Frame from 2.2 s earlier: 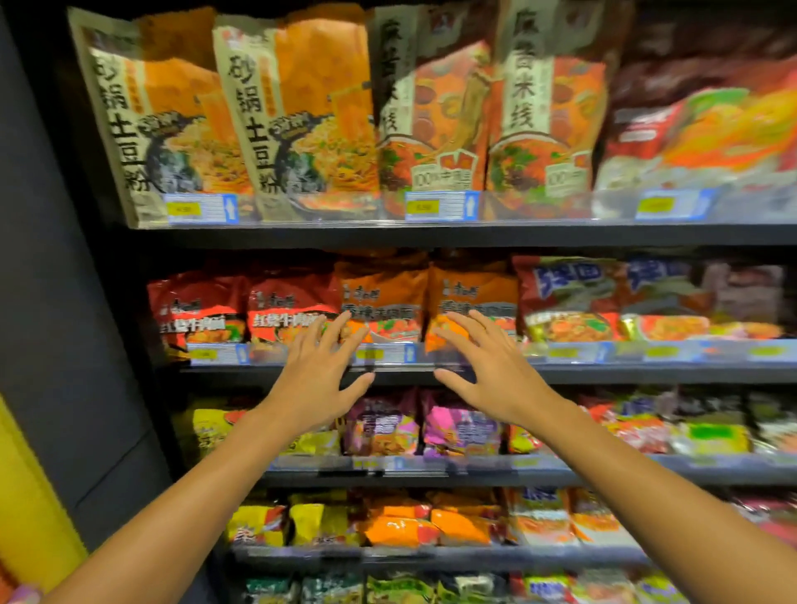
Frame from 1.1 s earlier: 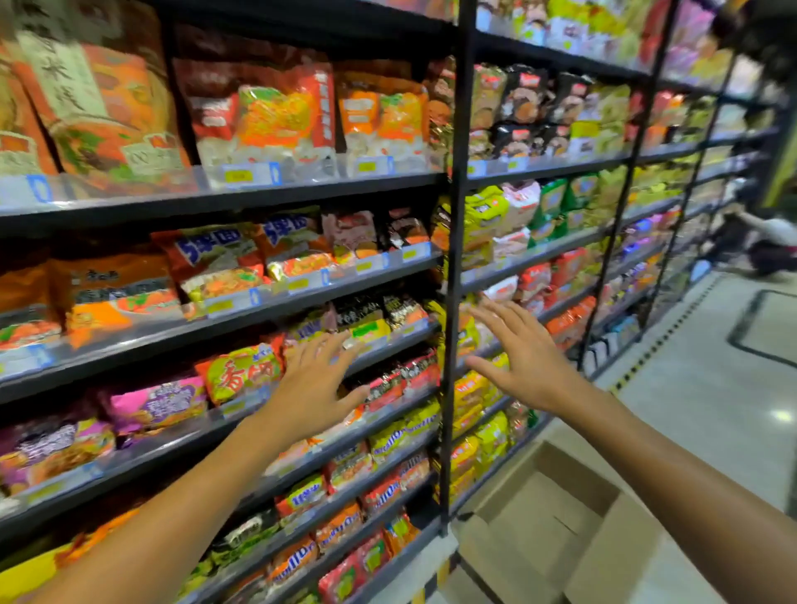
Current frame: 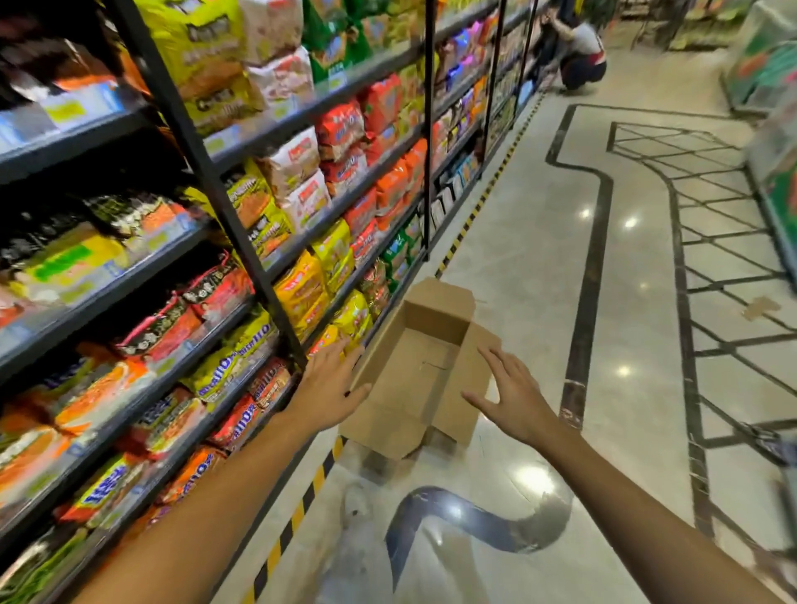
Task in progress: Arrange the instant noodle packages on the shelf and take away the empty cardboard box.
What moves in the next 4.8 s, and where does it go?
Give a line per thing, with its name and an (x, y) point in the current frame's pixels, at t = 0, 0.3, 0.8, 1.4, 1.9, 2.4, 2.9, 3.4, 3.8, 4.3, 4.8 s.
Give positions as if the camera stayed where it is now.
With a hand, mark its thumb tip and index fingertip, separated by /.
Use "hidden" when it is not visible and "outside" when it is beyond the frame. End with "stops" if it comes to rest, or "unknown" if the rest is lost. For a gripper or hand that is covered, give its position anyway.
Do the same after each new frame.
open brown cardboard box: (417, 367) (417, 367) (417, 367) (417, 367) (415, 369) (416, 368) (417, 359) (433, 284) (466, 212) (511, 178) (595, 177)
left hand: (374, 380)/(363, 347) (365, 337)/(358, 320) (377, 343)/(371, 335) (367, 383)/(359, 362) (362, 391)/(358, 367) (362, 389)/(360, 374) (358, 373)/(361, 358) (364, 290)/(363, 284) (386, 230)/(386, 210) (417, 195)/(420, 173) (484, 179)/(490, 158)
right hand: (464, 388)/(482, 343) (440, 345)/(461, 324) (429, 350)/(448, 344) (424, 399)/(450, 393) (423, 416)/(449, 401) (433, 417)/(448, 392) (438, 404)/(453, 378) (465, 322)/(481, 294) (497, 248)/(522, 216) (535, 224)/(568, 186) (602, 241)/(651, 197)

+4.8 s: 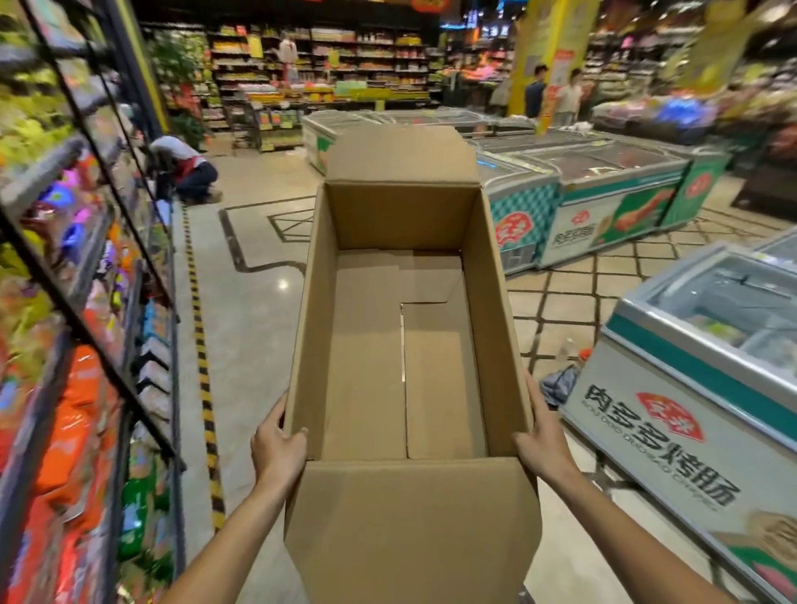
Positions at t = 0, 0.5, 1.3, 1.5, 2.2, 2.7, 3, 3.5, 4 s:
open brown cardboard box: (405, 339) (466, 269) (433, 203) (428, 191) (411, 165) (401, 164) (400, 169) (399, 188) (400, 223)
left hand: (304, 427)/(290, 391) (395, 323)/(386, 292) (388, 229)/(379, 214) (387, 216)/(379, 202) (384, 180)/(377, 170) (380, 177)/(374, 169) (379, 176)/(373, 170) (388, 190)/(381, 186) (390, 225)/(384, 224)
right hand: (514, 435)/(522, 369) (553, 336)/(565, 288) (489, 232)/(494, 203) (480, 219)/(486, 191) (454, 181)/(456, 162) (438, 174)/(438, 155) (434, 176)/(433, 159) (433, 188)/(428, 177) (432, 225)/(426, 218)

